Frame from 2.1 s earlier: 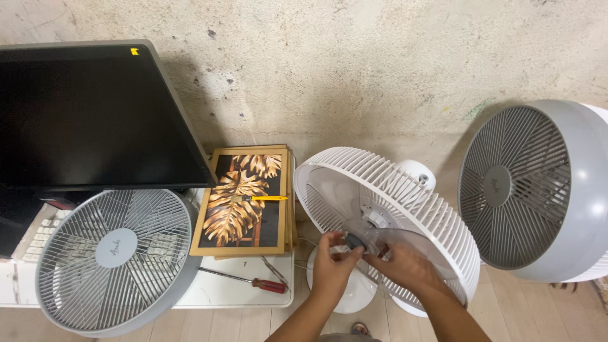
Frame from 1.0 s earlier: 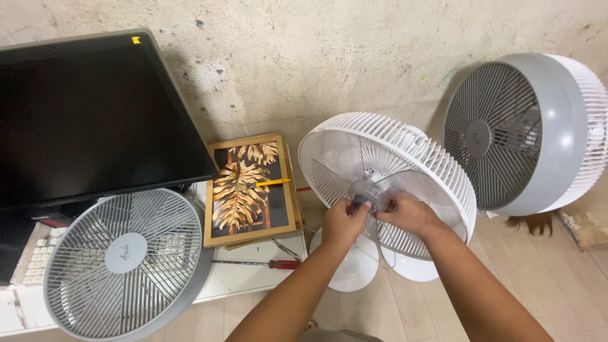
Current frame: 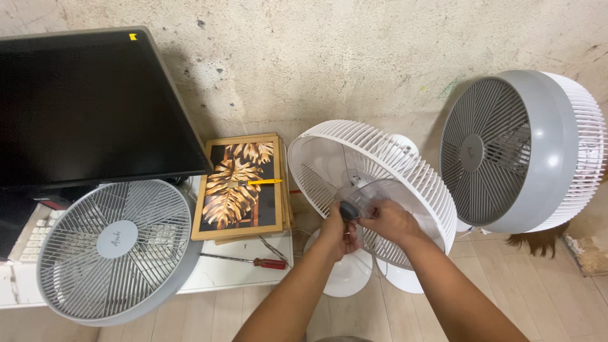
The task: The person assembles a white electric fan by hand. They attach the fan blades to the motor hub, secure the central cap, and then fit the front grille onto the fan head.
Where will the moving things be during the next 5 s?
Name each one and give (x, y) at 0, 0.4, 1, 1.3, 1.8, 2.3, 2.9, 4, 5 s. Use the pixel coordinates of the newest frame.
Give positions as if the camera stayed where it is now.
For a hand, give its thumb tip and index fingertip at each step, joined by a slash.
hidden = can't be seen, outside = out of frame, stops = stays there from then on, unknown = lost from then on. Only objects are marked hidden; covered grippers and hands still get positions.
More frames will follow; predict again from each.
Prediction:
clear plastic fan blades: (361, 201) (362, 198) (364, 199) (363, 198) (362, 199) (362, 197) (363, 197) (361, 197) (355, 189)
left hand: (337, 201)/(354, 222) (360, 213)/(341, 200) (342, 206)/(355, 222) (358, 217)/(339, 203) (337, 199)/(354, 222) (357, 211)/(343, 211) (343, 197)/(356, 215) (360, 213)/(346, 202) (334, 270)/(336, 254)
right hand: (359, 222)/(371, 214) (361, 222)/(373, 216) (362, 221)/(374, 215) (361, 221)/(376, 215) (361, 223)/(376, 218) (361, 220)/(376, 217) (361, 221)/(375, 212) (361, 221)/(375, 211) (362, 245)/(380, 208)

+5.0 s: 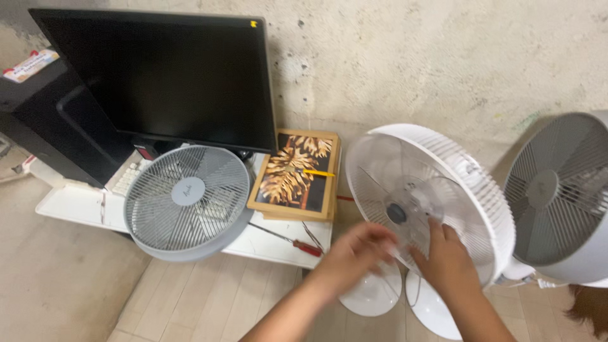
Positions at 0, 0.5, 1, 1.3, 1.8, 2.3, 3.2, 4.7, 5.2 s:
grey front fan grille: (188, 198) (188, 198) (188, 198) (188, 195) (180, 202) (179, 195) (301, 242) (396, 222) (407, 218)
left hand: (385, 253)/(388, 241) (193, 269)/(208, 257) (112, 193)/(112, 194) (135, 206)/(122, 214) (119, 231)/(118, 229) (110, 231)/(109, 218) (214, 240)/(208, 200) (333, 162)/(362, 127) (351, 162)/(377, 130)
right hand: (409, 248)/(434, 218) (267, 254)/(278, 243) (226, 211)/(254, 218) (220, 216)/(251, 213) (219, 231)/(238, 218) (222, 233)/(247, 212) (403, 269)/(436, 216) (446, 314)/(515, 309) (448, 302)/(515, 300)

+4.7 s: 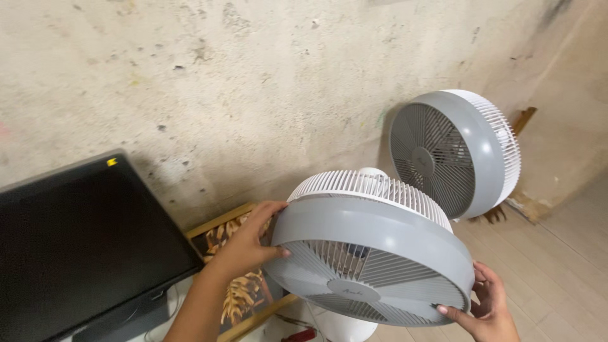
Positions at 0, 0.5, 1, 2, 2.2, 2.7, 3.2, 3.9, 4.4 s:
grey front fan grille: (366, 264) (367, 251) (362, 249) (362, 247) (360, 246) (360, 242) (360, 243) (361, 245) (359, 248)
left hand: (287, 258)/(289, 207) (298, 243)/(300, 199) (296, 244)/(297, 198) (293, 237)/(294, 194) (293, 236)/(295, 192) (295, 229)/(296, 188) (291, 231)/(294, 189) (296, 231)/(296, 190) (315, 236)/(294, 186)
right hand: (443, 305)/(475, 264) (439, 295)/(472, 258) (435, 291)/(463, 252) (429, 289)/(462, 251) (427, 288)/(460, 251) (427, 283)/(460, 247) (424, 281)/(457, 244) (430, 283)/(462, 245) (426, 280)/(456, 243)

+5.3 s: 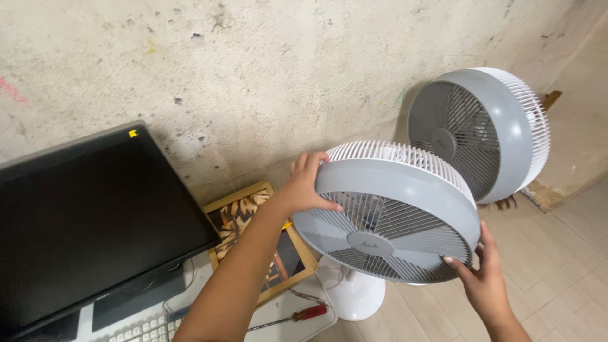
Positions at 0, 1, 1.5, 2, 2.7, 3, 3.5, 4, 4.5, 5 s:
left hand: (338, 214)/(328, 162) (339, 198)/(329, 158) (342, 197)/(327, 154) (342, 198)/(328, 156) (343, 201)/(332, 158) (343, 202)/(331, 158) (342, 203)/(331, 160) (342, 204)/(331, 160) (343, 203)/(331, 160) (332, 216)/(321, 172)
right hand: (447, 260)/(480, 225) (445, 259)/(482, 226) (442, 258)/(480, 227) (444, 261)/(481, 230) (445, 265)/(481, 230) (447, 262)/(482, 228) (446, 262)/(480, 228) (443, 259)/(476, 224) (444, 260)/(477, 223) (441, 275)/(476, 238)

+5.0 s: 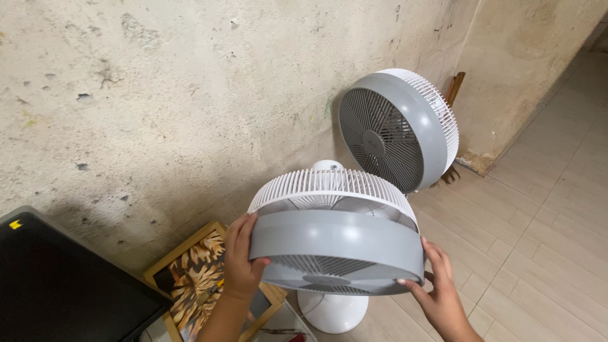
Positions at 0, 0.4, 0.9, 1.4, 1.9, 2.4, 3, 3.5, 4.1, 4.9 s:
grey front fan grille: (335, 255) (352, 261) (375, 271) (337, 320) (324, 330) (316, 337) outside (361, 310) outside outside
white electric stand fan: (332, 190) (332, 190) (332, 190) (332, 190) (332, 190) (332, 190) (332, 190) (332, 190) (332, 190) (370, 232)
left hand: (271, 261)/(253, 213) (297, 262)/(265, 216) (314, 299)/(275, 228) (250, 337)/(222, 316) outside outside outside/(213, 305) (218, 308)/(172, 249) outside outside
right hand: (399, 281)/(421, 236) (423, 291)/(445, 241) (440, 310)/(473, 258) outside outside outside outside outside/(494, 319) outside (361, 208)/(360, 186)

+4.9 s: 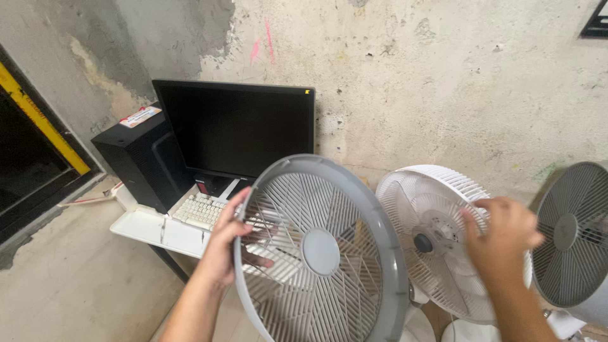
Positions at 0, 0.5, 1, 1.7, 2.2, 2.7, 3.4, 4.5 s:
grey front fan grille: (321, 253) (355, 248) (379, 226) (422, 244) (437, 236) (429, 231) (430, 212) (423, 207)
white electric stand fan: (451, 239) (443, 245) (451, 243) (432, 232) (435, 232) (434, 227) (433, 231) (417, 237)
left hand: (247, 228)/(251, 189) (320, 208)/(313, 183) (379, 203)/(357, 175) (419, 213)/(381, 191) (436, 185)/(397, 165) (437, 188)/(398, 167) (449, 188)/(405, 158) (437, 237)/(423, 207)
right hand: (461, 215)/(476, 206) (481, 246)/(501, 224) (474, 241)/(499, 220) (466, 256)/(473, 209) (478, 249)/(472, 211) (481, 247)/(468, 229) (476, 255)/(463, 237) (455, 263)/(438, 247)

